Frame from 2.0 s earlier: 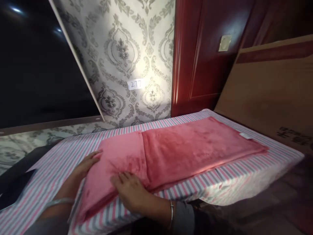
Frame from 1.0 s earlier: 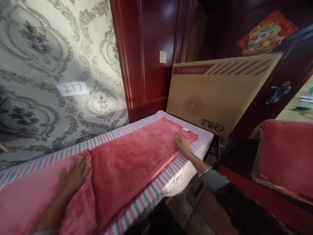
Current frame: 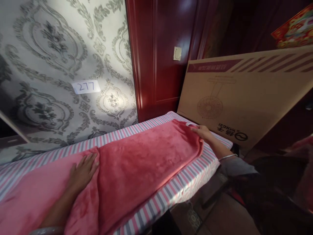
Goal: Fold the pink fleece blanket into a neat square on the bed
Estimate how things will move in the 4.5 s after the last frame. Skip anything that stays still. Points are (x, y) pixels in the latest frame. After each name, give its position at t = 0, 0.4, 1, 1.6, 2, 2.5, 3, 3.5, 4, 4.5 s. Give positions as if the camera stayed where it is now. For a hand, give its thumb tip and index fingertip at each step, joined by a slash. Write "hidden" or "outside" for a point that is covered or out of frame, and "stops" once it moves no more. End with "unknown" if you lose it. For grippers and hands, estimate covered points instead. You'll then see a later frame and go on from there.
pink fleece blanket: (120, 175) (109, 185) (114, 185) (113, 187) (111, 189) (112, 186) (113, 186) (112, 185) (107, 188) (109, 188)
left hand: (94, 164)/(97, 155) (95, 164)/(97, 156) (118, 147)/(117, 148) (123, 146)/(120, 137) (127, 158)/(123, 149) (128, 161)/(123, 152) (127, 149)/(120, 139) (122, 148)/(123, 141) (114, 153)/(116, 146) (118, 159)/(114, 149)
right hand: (190, 129)/(189, 131) (145, 178)/(138, 174) (154, 193)/(142, 176) (146, 194)/(131, 186) (147, 191)/(139, 187) (137, 206)/(133, 189) (137, 203)/(130, 193) (140, 197)/(124, 189) (128, 208)/(113, 200) (150, 168)/(148, 154)

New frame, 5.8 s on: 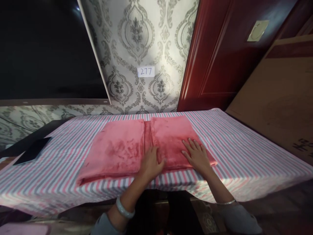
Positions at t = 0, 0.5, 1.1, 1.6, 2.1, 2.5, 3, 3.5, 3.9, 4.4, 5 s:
left hand: (163, 158)/(160, 150) (158, 155)/(158, 152) (158, 157)/(158, 152) (159, 167)/(157, 155) (158, 165)/(158, 156) (159, 166)/(159, 157) (174, 164)/(172, 149) (170, 165)/(169, 155) (164, 139)/(162, 128) (161, 128)/(158, 122) (161, 129)/(157, 122)
right hand: (182, 150)/(183, 141) (180, 144)/(180, 136) (157, 141)/(154, 135) (157, 122)/(156, 117) (154, 119)/(154, 120) (151, 120)/(152, 121) (153, 129)/(152, 122) (161, 131)/(160, 125) (186, 139)/(188, 131) (186, 134)/(186, 127) (177, 130)/(180, 125)

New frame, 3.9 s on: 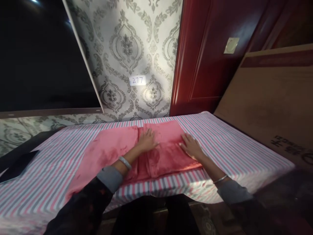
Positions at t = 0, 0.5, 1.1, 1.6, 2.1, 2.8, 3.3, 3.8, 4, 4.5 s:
left hand: (158, 144)/(156, 134) (155, 134)/(152, 128) (155, 135)/(152, 129) unknown
right hand: (180, 143)/(181, 135) (178, 138)/(179, 132) (171, 135)/(173, 130) (170, 128)/(172, 124) (171, 127)/(173, 124) (169, 143)/(169, 134) (171, 142)/(170, 135) (176, 148)/(176, 140) (183, 144)/(184, 137) (184, 139)/(183, 142)

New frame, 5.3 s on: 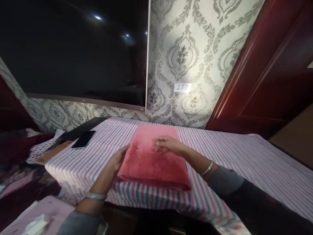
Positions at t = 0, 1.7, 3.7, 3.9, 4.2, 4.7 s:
pink fleece blanket: (155, 157) (190, 171) (179, 156) stops
left hand: (134, 146)/(139, 144) (167, 187)/(165, 178) unknown
right hand: (154, 144)/(152, 140) (225, 145)/(227, 149) (220, 178)/(214, 177) (222, 181)/(215, 178) (223, 186)/(215, 183) (220, 187)/(213, 181)

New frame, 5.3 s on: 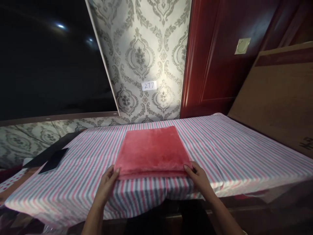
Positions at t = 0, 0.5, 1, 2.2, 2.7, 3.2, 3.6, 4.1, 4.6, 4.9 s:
left hand: (122, 169)/(120, 170) (120, 169)/(119, 171) (141, 135)/(138, 129) (140, 135)/(134, 133) (135, 135)/(129, 132) (161, 140)/(158, 133) (158, 138)/(154, 133) (136, 140)/(131, 135) (169, 153)/(165, 143) (167, 159)/(163, 148)
right hand: (184, 165)/(183, 167) (187, 163)/(184, 162) (162, 126)/(165, 118) (162, 134)/(165, 131) (162, 132)/(164, 129) (164, 138)/(164, 132) (164, 138)/(164, 132) (164, 137)/(164, 132) (170, 140)/(170, 132) (169, 144)/(168, 135)

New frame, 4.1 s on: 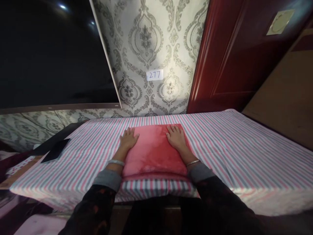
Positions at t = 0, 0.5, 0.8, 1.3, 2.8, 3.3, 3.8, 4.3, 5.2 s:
left hand: (137, 134)/(133, 129) (172, 151)/(169, 140) (171, 158)/(166, 145) (130, 162)/(126, 151) unknown
right hand: (168, 133)/(168, 127) (174, 137)/(175, 128) (173, 141)/(173, 132) (173, 141)/(171, 134) (180, 132)/(182, 126) (157, 158)/(159, 146) (185, 164)/(189, 151) (166, 124)/(170, 117) (172, 131)/(169, 128)

